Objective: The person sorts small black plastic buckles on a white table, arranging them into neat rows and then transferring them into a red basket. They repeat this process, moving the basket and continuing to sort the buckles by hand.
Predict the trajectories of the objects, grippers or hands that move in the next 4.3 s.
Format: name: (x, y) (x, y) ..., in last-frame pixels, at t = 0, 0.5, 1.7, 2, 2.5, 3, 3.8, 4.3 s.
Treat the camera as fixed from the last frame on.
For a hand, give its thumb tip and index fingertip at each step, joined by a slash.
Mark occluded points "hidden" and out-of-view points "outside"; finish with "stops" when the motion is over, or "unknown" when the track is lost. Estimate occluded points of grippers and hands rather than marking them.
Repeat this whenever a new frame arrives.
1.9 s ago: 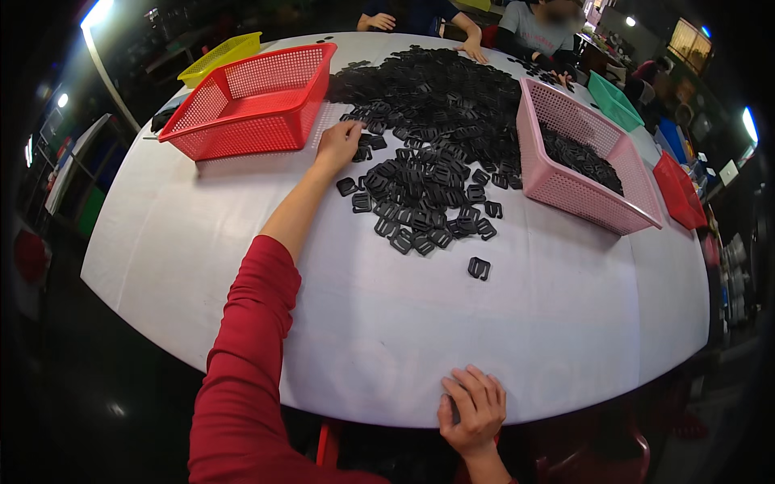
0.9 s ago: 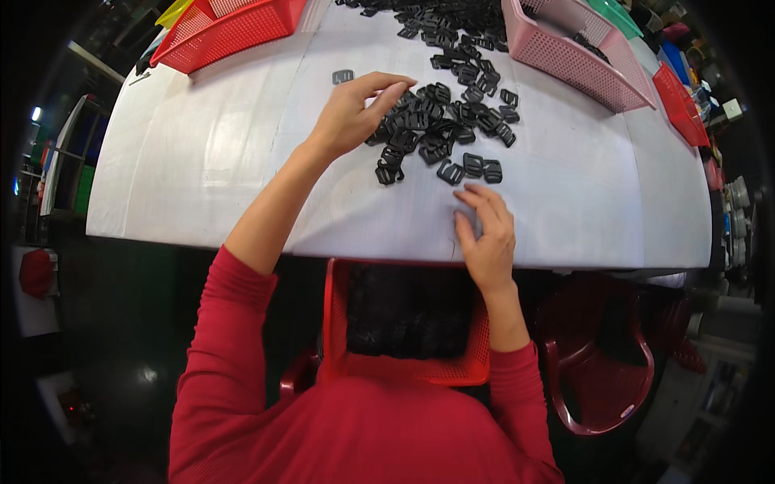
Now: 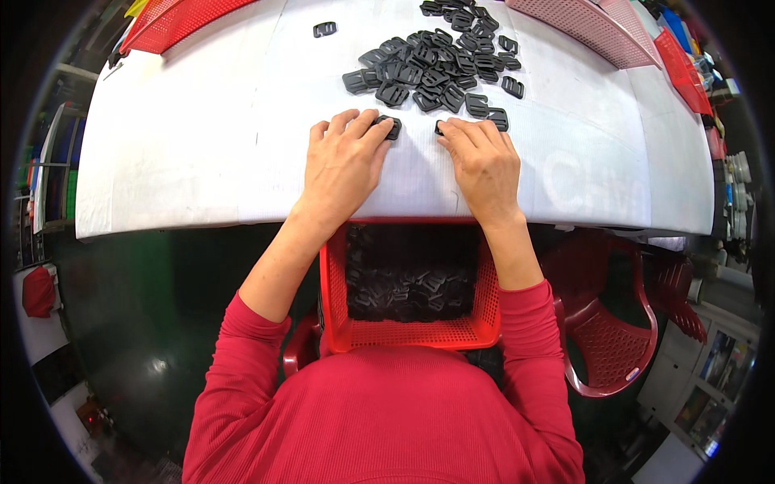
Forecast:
black plastic buckle: (443, 127) (402, 156) (402, 156) (402, 156) (402, 156) (402, 156) (406, 168) hidden
black plastic buckle: (389, 127) (403, 151) (371, 141) (377, 167) (378, 153) (378, 153) hidden hidden
left hand: (384, 144)/(387, 122) (411, 161)/(413, 128) (369, 161)/(367, 132) (379, 174)/(367, 166) (396, 112)/(394, 89) (377, 124)/(378, 108) (396, 165)/(412, 131) (374, 93)/(387, 69)
right hand: (441, 144)/(445, 129) (473, 118)/(475, 103) (449, 119)/(458, 107) (414, 122)/(426, 111) (466, 115)/(471, 107) (439, 129)/(439, 113) (423, 159)/(419, 125) (436, 102)/(424, 82)

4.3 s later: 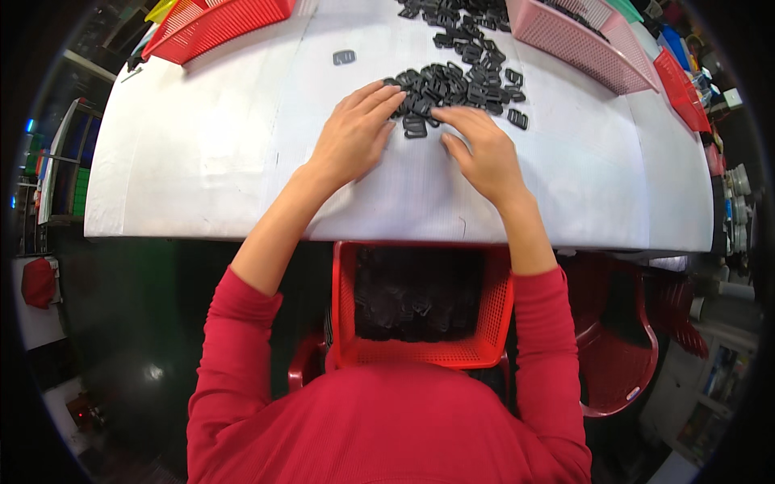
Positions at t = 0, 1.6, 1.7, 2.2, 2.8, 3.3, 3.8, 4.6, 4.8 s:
left hand: (391, 123)/(403, 101) (359, 100)/(358, 92) (348, 79)/(347, 65) (388, 89)/(391, 75) (405, 99)/(418, 81) (396, 109)/(401, 99) (415, 140)/(426, 128) (354, 61)/(360, 50) (338, 61)/(343, 53)
right hand: (447, 134)/(437, 116) (420, 91)/(397, 78) (421, 88)/(400, 75) (441, 85)/(433, 70) (446, 127)/(446, 116) (428, 127)/(430, 111) (430, 101)/(430, 95) (488, 165)/(492, 146) (478, 179)/(484, 157)

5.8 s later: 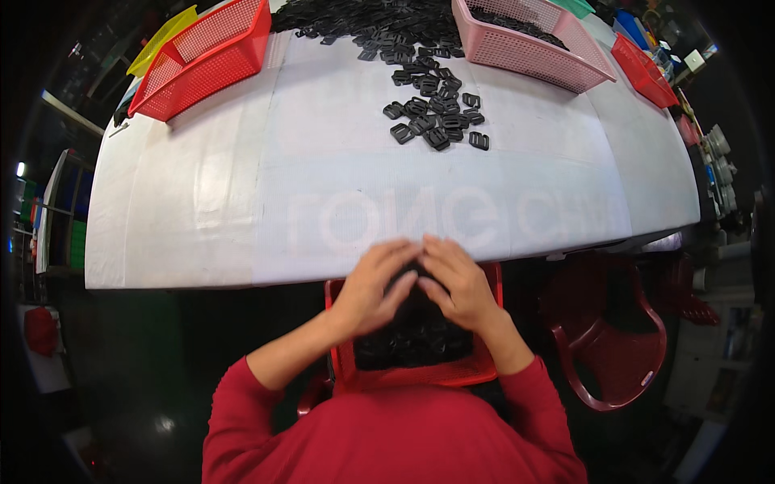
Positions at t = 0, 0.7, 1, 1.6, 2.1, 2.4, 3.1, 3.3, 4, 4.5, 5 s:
left hand: (409, 273)/(419, 244) (422, 187)/(433, 166) (389, 206)/(410, 184) (386, 206)/(395, 179) (386, 193)/(392, 171) (412, 203)/(419, 180) (450, 169)/(450, 156) (420, 139)/(418, 132) (413, 123)/(409, 107) (401, 114)/(398, 103) (423, 114)/(422, 102)
right hand: (421, 277)/(421, 252) (436, 168)/(435, 143) (424, 201)/(422, 175) (418, 206)/(415, 184) (431, 202)/(431, 185) (451, 221)/(453, 202) (471, 160)/(469, 152) (430, 152)/(427, 132) (434, 141)/(435, 137) (457, 130)/(457, 118) (440, 122)/(444, 115)

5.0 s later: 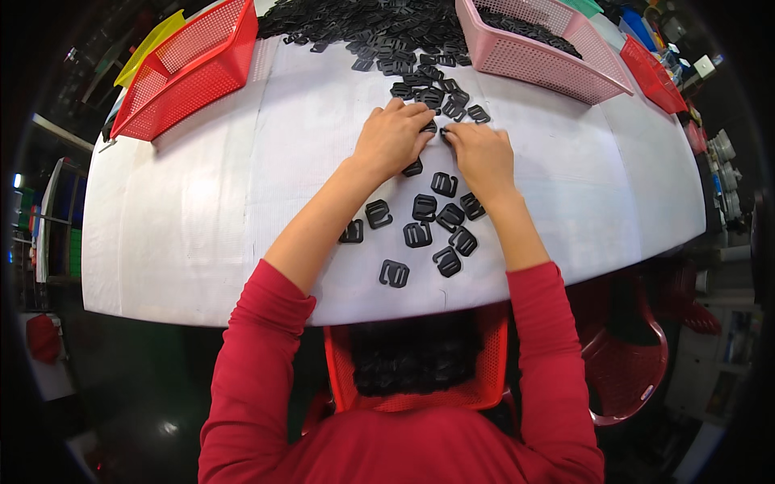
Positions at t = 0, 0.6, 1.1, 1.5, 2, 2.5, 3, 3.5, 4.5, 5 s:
left hand: (426, 136)/(425, 121) (416, 125)/(433, 104) (427, 119)/(432, 96) (418, 119)/(425, 96) (384, 135)/(389, 118) (354, 151)/(361, 135) (354, 148)/(356, 138) (398, 152)/(406, 130) (382, 158)/(386, 136) (308, 124)/(311, 111)
right hand: (444, 145)/(449, 135) (456, 126)/(453, 123) (485, 122)/(484, 115) (475, 117)/(472, 106) (428, 82)/(428, 65) (419, 133)/(412, 122) (408, 127)/(402, 114) (463, 100)/(454, 87) (440, 146)/(446, 131) (414, 162)/(412, 145)

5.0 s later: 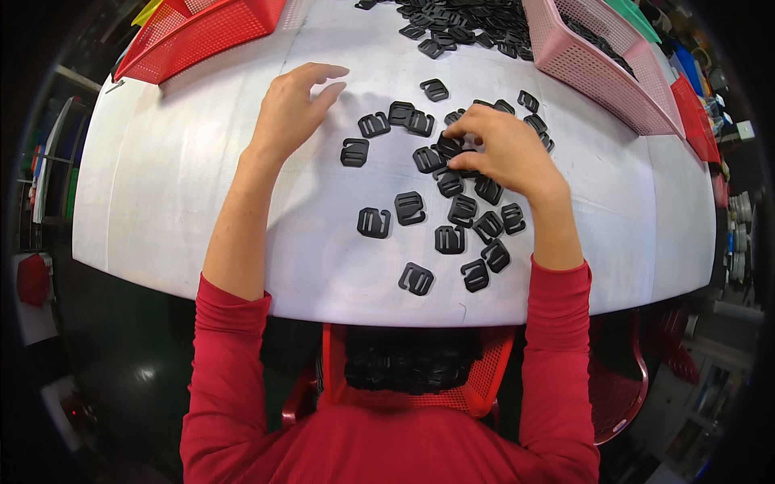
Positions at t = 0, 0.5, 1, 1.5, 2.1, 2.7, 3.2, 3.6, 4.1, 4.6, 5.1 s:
left hand: (339, 87)/(345, 72) (394, 130)/(407, 109) (394, 124)/(412, 106) (351, 105)/(368, 83) (427, 272)/(441, 231) (354, 155)/(334, 103) (352, 105)/(349, 83) (350, 112)/(351, 88) (482, 236)/(504, 201) (460, 205)/(475, 162) (449, 274)/(469, 227)
right hand: (456, 153)/(455, 134) (432, 149)/(444, 130) (440, 117)/(453, 111) (521, 168)/(525, 153) (450, 268)/(451, 238) (531, 175)/(546, 146) (531, 119)/(535, 96) (530, 172)/(525, 140) (515, 125)/(523, 91) (482, 192)/(486, 152) (468, 267)/(478, 219)

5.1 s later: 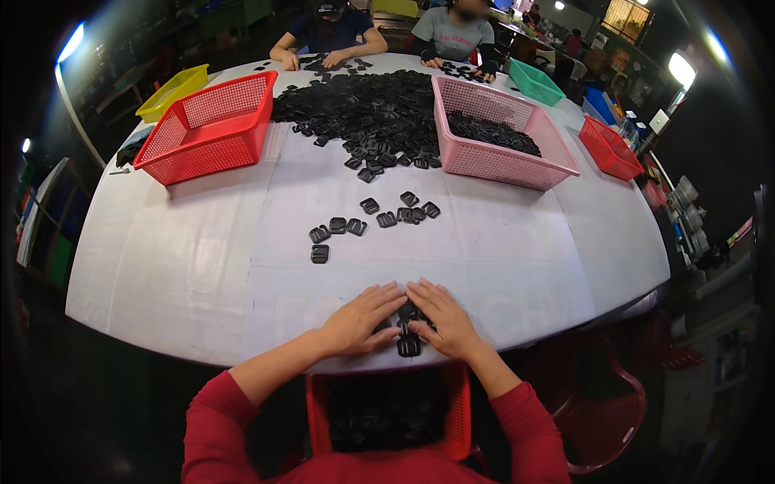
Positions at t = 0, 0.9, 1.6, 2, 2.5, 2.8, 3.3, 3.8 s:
left hand: (396, 333)/(404, 296) (332, 222)/(329, 206) (351, 249)/(344, 219) (378, 359)/(378, 324) (359, 232)/(361, 212) (341, 176)/(330, 164) stops
right hand: (409, 325)/(410, 291) (390, 268)/(397, 235) (354, 242)/(351, 227) (390, 353)/(384, 333) (419, 279)/(417, 256) (409, 158)/(433, 146) (418, 134)/(447, 133) (407, 124)/(426, 119)

